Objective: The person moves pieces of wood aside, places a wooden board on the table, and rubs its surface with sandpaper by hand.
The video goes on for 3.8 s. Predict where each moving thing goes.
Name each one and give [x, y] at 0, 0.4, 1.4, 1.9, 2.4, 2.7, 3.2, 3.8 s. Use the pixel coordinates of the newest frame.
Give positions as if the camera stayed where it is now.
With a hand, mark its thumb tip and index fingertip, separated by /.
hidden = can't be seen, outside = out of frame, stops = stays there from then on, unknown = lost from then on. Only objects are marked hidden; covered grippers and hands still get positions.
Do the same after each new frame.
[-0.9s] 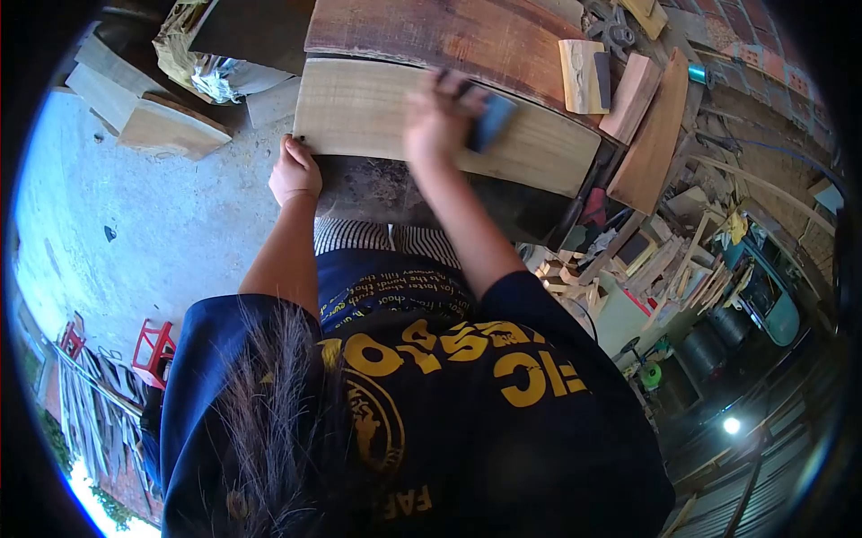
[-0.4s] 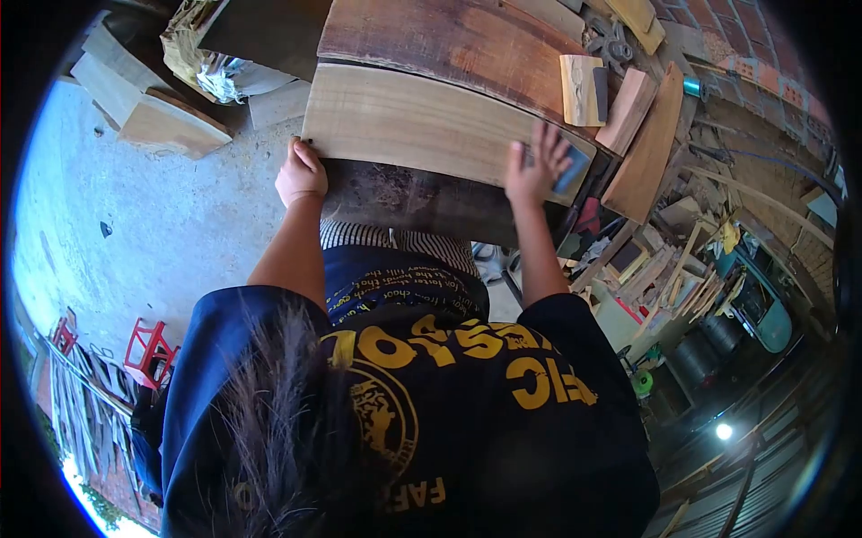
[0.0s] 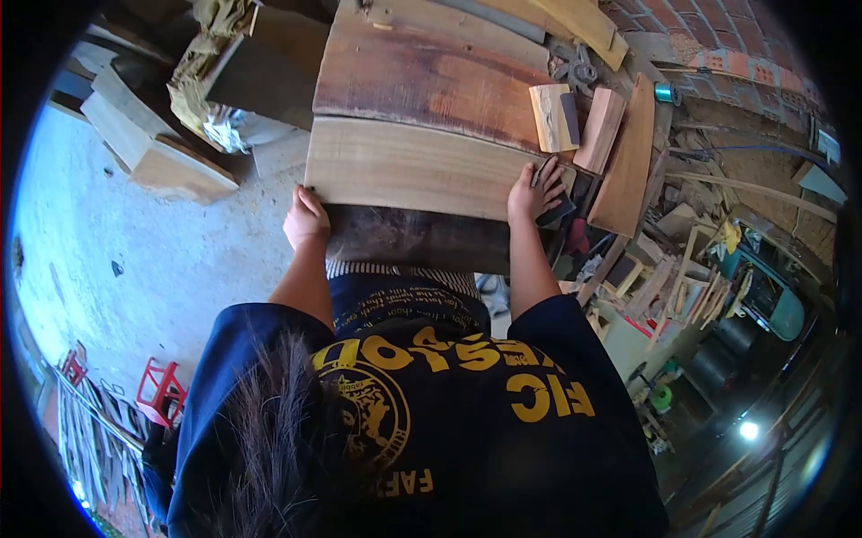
blue-gray sandpaper block: [555, 192] [541, 195] [542, 194] [542, 192] [463, 167] [361, 149] [545, 204] [476, 171]
left hand: [305, 187]/[307, 191] [356, 164]/[335, 143] [532, 243]/[562, 251] [303, 186]/[304, 193] [304, 186]/[309, 196] [302, 186]/[303, 193] stops
right hand: [529, 164]/[555, 159] [529, 159]/[559, 157] [530, 159]/[560, 157] [531, 160]/[559, 156] [414, 154]/[428, 125] [327, 175]/[324, 142] [515, 184]/[536, 164] [600, 240]/[599, 241]

